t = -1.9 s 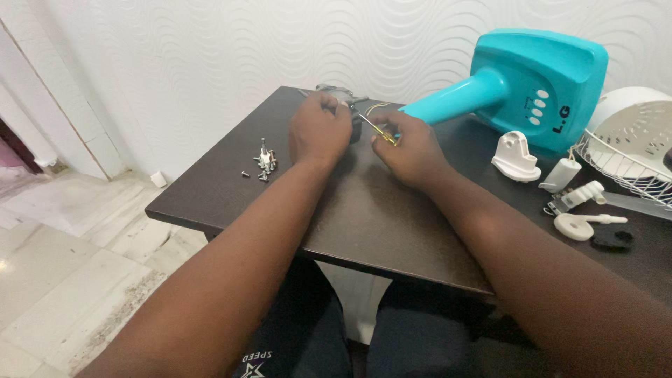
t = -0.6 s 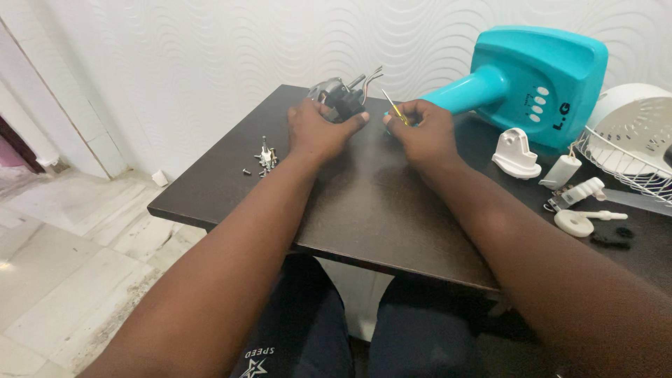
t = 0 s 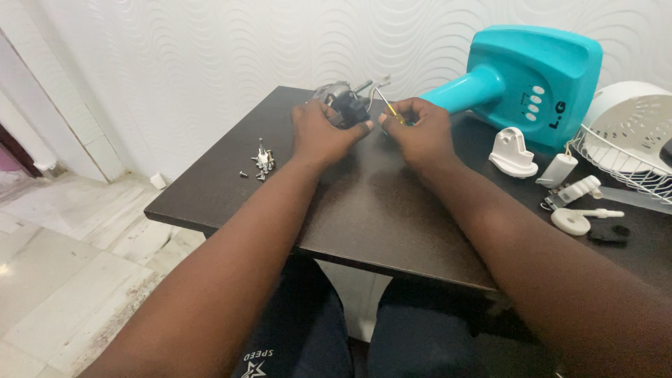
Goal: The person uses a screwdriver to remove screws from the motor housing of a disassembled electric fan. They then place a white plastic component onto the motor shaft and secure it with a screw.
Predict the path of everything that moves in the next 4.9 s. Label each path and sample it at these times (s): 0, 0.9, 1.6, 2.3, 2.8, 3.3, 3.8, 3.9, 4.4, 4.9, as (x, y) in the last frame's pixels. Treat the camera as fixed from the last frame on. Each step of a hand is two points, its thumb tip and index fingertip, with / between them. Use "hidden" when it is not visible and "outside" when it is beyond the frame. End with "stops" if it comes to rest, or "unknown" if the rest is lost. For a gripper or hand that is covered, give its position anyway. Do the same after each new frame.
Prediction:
grey metal fan motor: (340, 103) (361, 114) (358, 115) (359, 115) (349, 113) (344, 112) (336, 106) stops
yellow-handled screwdriver: (392, 109) (396, 110) (395, 108) (398, 104) (394, 108) (393, 106) (378, 117) stops
left hand: (369, 126)/(329, 116) (382, 155)/(355, 119) (383, 154)/(364, 110) (381, 155)/(365, 111) (375, 146)/(352, 105) (369, 144)/(348, 105) (360, 137)/(337, 102) (358, 137)/(335, 102) (358, 138)/(325, 113) (359, 135)/(325, 113)

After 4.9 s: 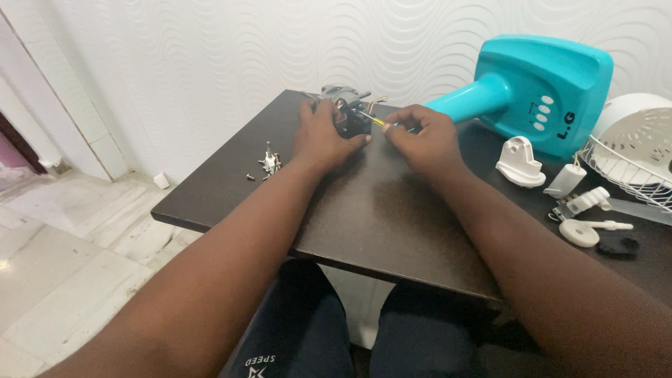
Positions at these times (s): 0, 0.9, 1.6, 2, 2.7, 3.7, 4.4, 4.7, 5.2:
right hand: (389, 129)/(390, 123) (387, 132)/(388, 122) (391, 115)/(396, 117) (383, 127)/(393, 122) (381, 131)/(400, 121) (383, 136)/(397, 120) (386, 124)/(397, 140) (386, 130)/(399, 125) (386, 129)/(395, 137)

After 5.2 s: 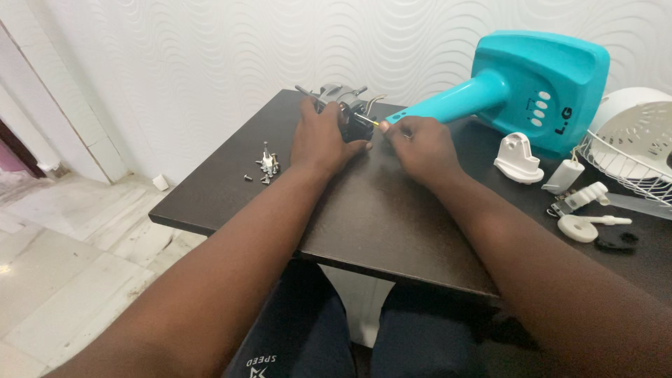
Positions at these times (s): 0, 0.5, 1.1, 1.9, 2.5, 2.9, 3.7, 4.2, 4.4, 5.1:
left hand: (367, 146)/(340, 119) (342, 136)/(340, 121) (350, 134)/(340, 127) (351, 134)/(341, 126) (352, 135)/(342, 127) (354, 135)/(344, 127) (354, 137)/(344, 129) stops

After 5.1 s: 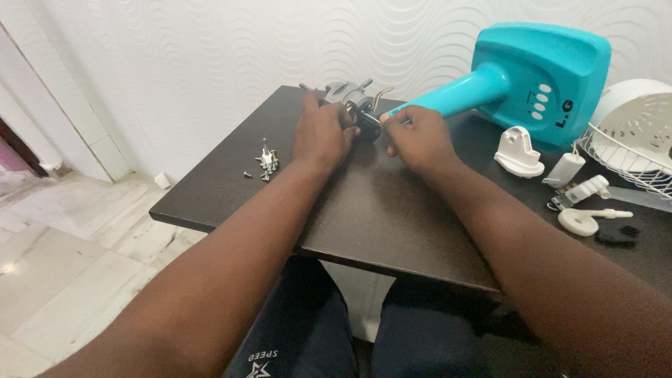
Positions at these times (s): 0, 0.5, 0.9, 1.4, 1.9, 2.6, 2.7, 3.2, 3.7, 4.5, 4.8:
yellow-handled screwdriver: (382, 124) (381, 123) (382, 123) (381, 124) (389, 120) (392, 125) (393, 126) (382, 135) (380, 152) (384, 134) (387, 133)
left hand: (355, 133)/(345, 128) (355, 132)/(344, 128) (355, 133)/(346, 127) (356, 133)/(345, 125) (344, 127)/(336, 122) (328, 123)/(326, 109) (329, 127)/(325, 110) (333, 124)/(327, 109) (333, 124)/(326, 109) (332, 96)/(325, 108) (363, 114)/(328, 108)
right hand: (384, 121)/(391, 130) (379, 122)/(387, 128) (383, 121)/(389, 132) (380, 119)/(384, 140) (388, 116)/(396, 137) (395, 128)/(397, 126) (394, 131)/(394, 123) (386, 139)/(387, 131) (383, 146)/(383, 141) (388, 137)/(387, 129) (389, 134)/(391, 127)

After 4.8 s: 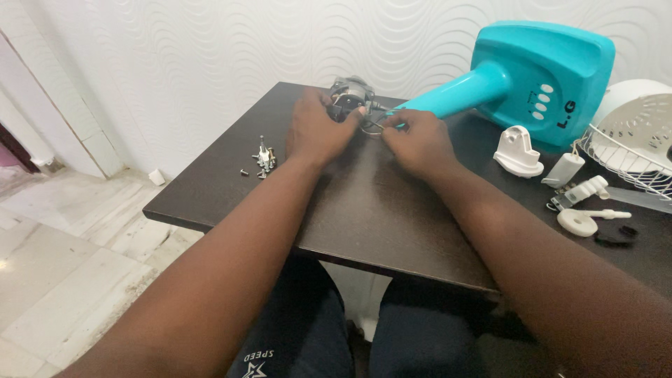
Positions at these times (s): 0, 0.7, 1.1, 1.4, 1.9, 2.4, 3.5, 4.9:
yellow-handled screwdriver: (384, 129) (386, 125) (387, 125) (387, 124) (391, 122) (391, 129) (411, 153) (411, 153)
left hand: (360, 110)/(325, 104) (341, 101)/(317, 97) (324, 96)/(315, 100) (328, 102)/(320, 113) (338, 107)/(329, 92) (351, 114)/(339, 102) (349, 114)/(339, 101) (387, 139)/(388, 127)
right hand: (387, 131)/(389, 123) (389, 129)/(392, 123) (390, 128)/(393, 123) (390, 128)/(393, 121) (392, 125)/(398, 125) (395, 134)/(401, 128) (411, 134)/(423, 145) (443, 151)/(456, 153)

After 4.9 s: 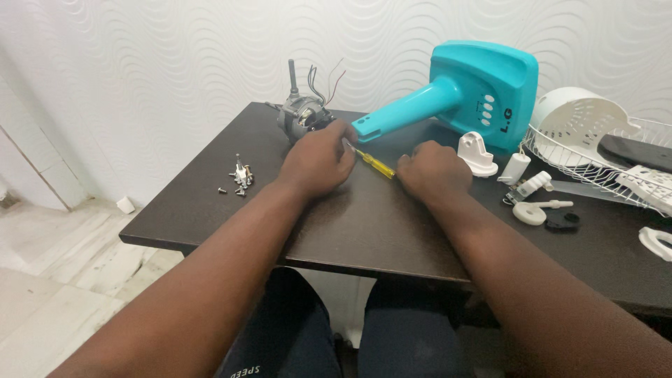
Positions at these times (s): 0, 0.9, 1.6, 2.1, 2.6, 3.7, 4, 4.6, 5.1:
round white plastic gear: (529, 213) (529, 213) (510, 206) (441, 136) (374, 138) (324, 115) stops
left hand: (350, 150)/(350, 138) (480, 173)/(492, 174) (504, 215)/(493, 199) (446, 148)/(435, 122) (378, 146)/(369, 124) (332, 121)/(319, 101) (333, 120)/(320, 104) (331, 123)/(317, 108) (331, 122)/(311, 102)
right hand: (403, 158)/(416, 160) (395, 166)/(400, 139) (402, 172)/(407, 167) (390, 160)/(407, 128) (395, 149)/(406, 155) (361, 141)/(382, 152) stops

